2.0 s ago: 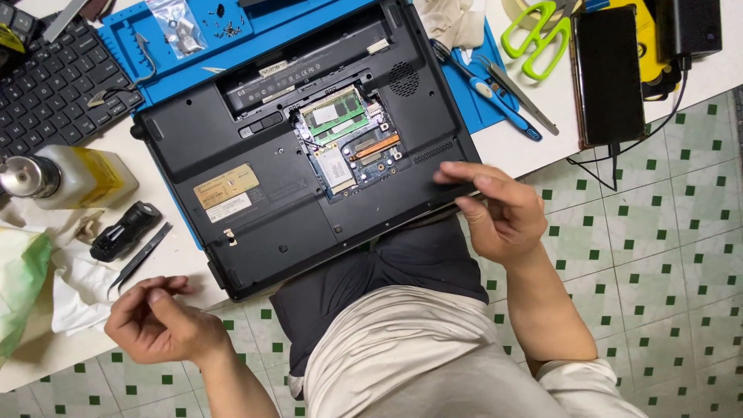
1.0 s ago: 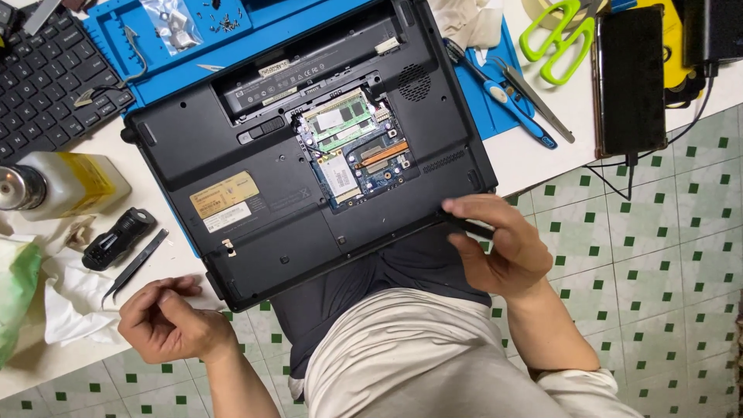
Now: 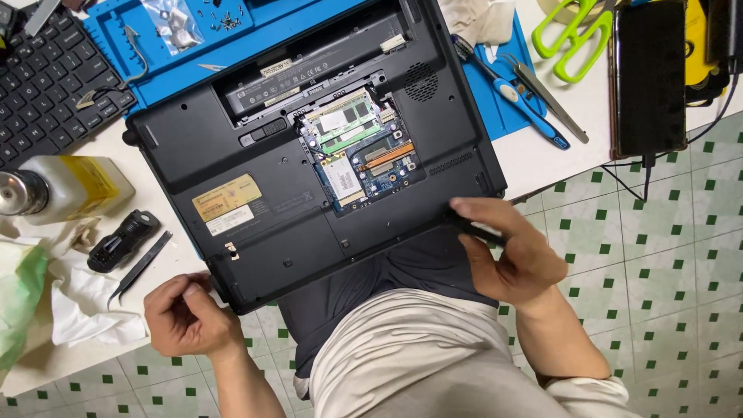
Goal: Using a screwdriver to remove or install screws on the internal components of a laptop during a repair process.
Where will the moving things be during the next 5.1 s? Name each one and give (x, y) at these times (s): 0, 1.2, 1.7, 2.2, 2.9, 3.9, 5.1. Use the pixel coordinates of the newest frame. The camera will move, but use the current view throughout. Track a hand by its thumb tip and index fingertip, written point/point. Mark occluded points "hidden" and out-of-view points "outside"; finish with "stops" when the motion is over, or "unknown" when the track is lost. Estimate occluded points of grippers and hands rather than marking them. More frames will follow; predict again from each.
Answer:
black precision screwdriver: (476, 230) (512, 246) (565, 211) (568, 203) (541, 202) (542, 222) outside
right hand: (470, 233)/(519, 249) (486, 233)/(552, 267) (536, 204)/(623, 217) (535, 197)/(622, 210) (531, 205)/(586, 208) (519, 222)/(602, 228) outside

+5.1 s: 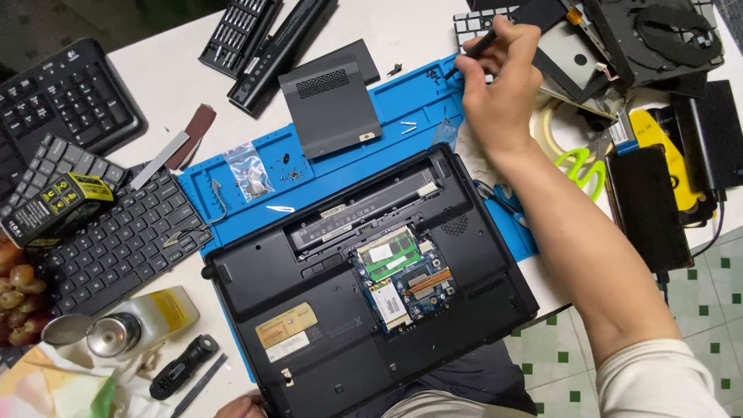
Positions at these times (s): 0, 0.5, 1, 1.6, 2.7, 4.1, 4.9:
black precision screwdriver: (474, 51) (464, 53) (484, 45) (463, 139) (524, 414) (503, 379) (499, 380)
right hand: (462, 55)/(494, 28) (454, 58)/(480, 32) (470, 51)/(511, 20) (434, 152)/(495, 112) outside/(509, 397) (512, 391)/(557, 371) (491, 384)/(568, 375)

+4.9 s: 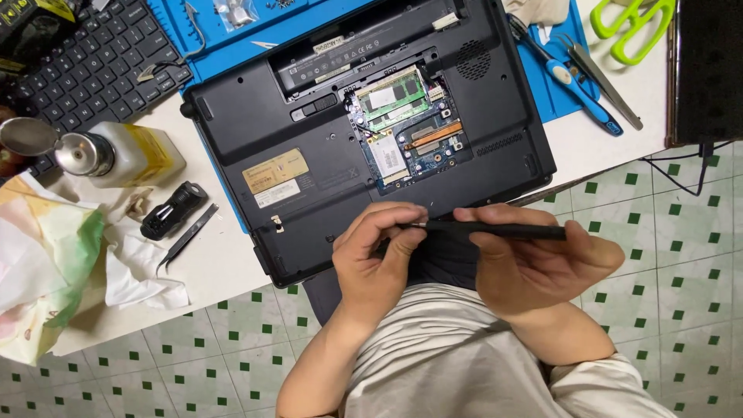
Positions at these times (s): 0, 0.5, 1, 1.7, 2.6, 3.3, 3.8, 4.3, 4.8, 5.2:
black precision screwdriver: (493, 230) (500, 237) (492, 240) (487, 238) hidden (456, 234) (456, 232) (456, 230) (449, 246) (450, 241)
left hand: (421, 225)/(419, 216) (332, 245)/(324, 240) (329, 267)/(330, 263) (330, 270)/(329, 262) (331, 268)/(331, 260) (330, 266)/(332, 260) (332, 267)/(334, 260) (332, 274)/(332, 262) (249, 270)/(243, 260) (246, 264)/(244, 251)
right hand: (484, 238)/(575, 217) (494, 247)/(564, 234) (474, 243)/(536, 253) (465, 238)/(519, 247) (445, 236)/(450, 230) (443, 240)/(446, 238) (446, 235)/(457, 220) (436, 233)/(477, 233) (465, 259)/(444, 250) (458, 250)/(432, 229)

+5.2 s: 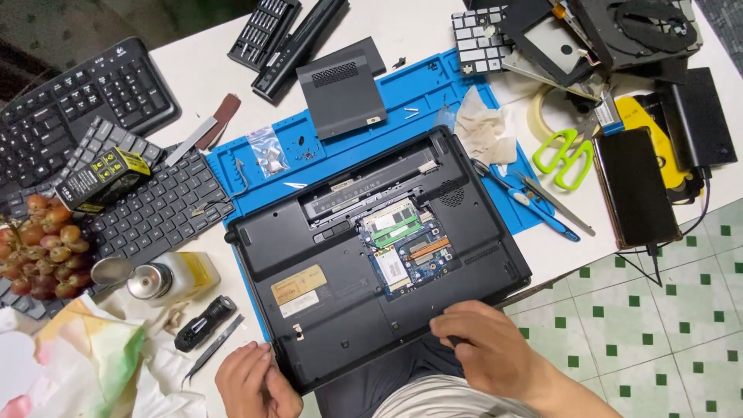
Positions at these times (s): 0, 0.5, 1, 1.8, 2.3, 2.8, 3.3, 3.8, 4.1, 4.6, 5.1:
black precision screwdriver: (453, 339) (457, 333) (509, 98) (455, 46) (469, 100) (441, 317) (448, 313) stops
left hand: (270, 369)/(269, 356) (267, 365)/(267, 350) (274, 365)/(272, 350) (293, 390)/(288, 367) (270, 361)/(272, 345) stops
right hand: (460, 348)/(436, 329) (470, 332)/(445, 320) (493, 110)/(543, 81) (447, 55)/(462, 32) (458, 101)/(498, 84) (436, 325)/(470, 304) (449, 317)/(480, 297) (442, 321)/(476, 297) (440, 317)/(475, 300) (441, 320)/(474, 300) (442, 326)/(478, 306)

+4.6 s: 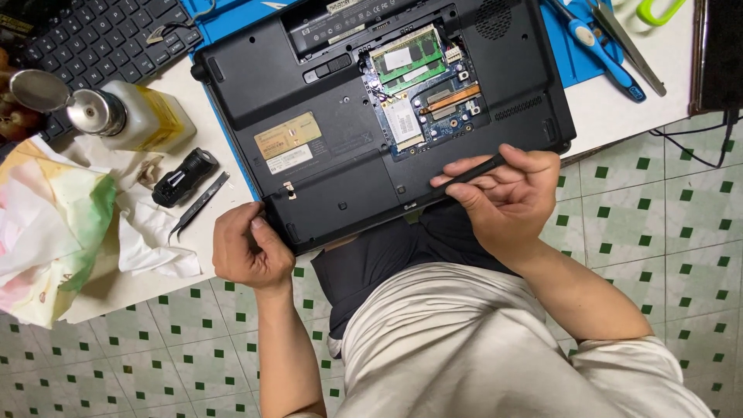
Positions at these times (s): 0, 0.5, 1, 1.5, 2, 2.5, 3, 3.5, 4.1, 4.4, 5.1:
black precision screwdriver: (464, 178) (466, 180) (462, 190) (463, 195) (456, 200) (454, 202) (449, 212) (441, 219) (436, 215) (425, 206) (419, 219)
right hand: (454, 187)/(502, 159) (455, 193)/(507, 166) (450, 198)/(508, 167) (448, 202)/(507, 176) (441, 206)/(484, 181) (440, 207)/(480, 185) (433, 218)/(453, 204) (432, 230)/(427, 221) (429, 220)/(427, 217) (423, 216)/(428, 204) (429, 227)/(394, 205)

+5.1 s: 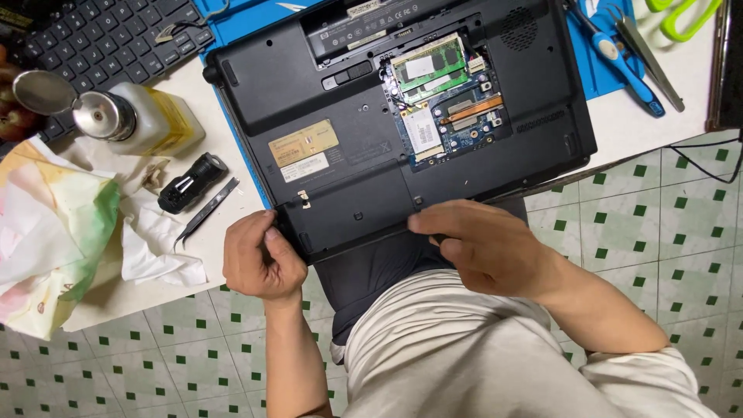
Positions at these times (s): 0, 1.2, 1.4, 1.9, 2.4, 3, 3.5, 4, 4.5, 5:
black precision screwdriver: (439, 238) (436, 224) (436, 233) (442, 226) (431, 240) (439, 247) (481, 238) outside outside outside
left hand: (268, 229)/(273, 216) (249, 231)/(260, 220) (249, 230)/(260, 219) (250, 228)/(262, 219) (254, 233)/(263, 219) (257, 230)/(265, 217) (257, 228)/(262, 217) (262, 234)/(264, 222) (272, 243)/(275, 230) (263, 230)/(268, 218)
right hand: (447, 246)/(414, 224) (427, 237)/(440, 225) (427, 241)/(432, 243) (430, 234)/(447, 230) (445, 238)/(412, 230) (421, 253)/(412, 229) (447, 246)/(451, 226) outside outside outside

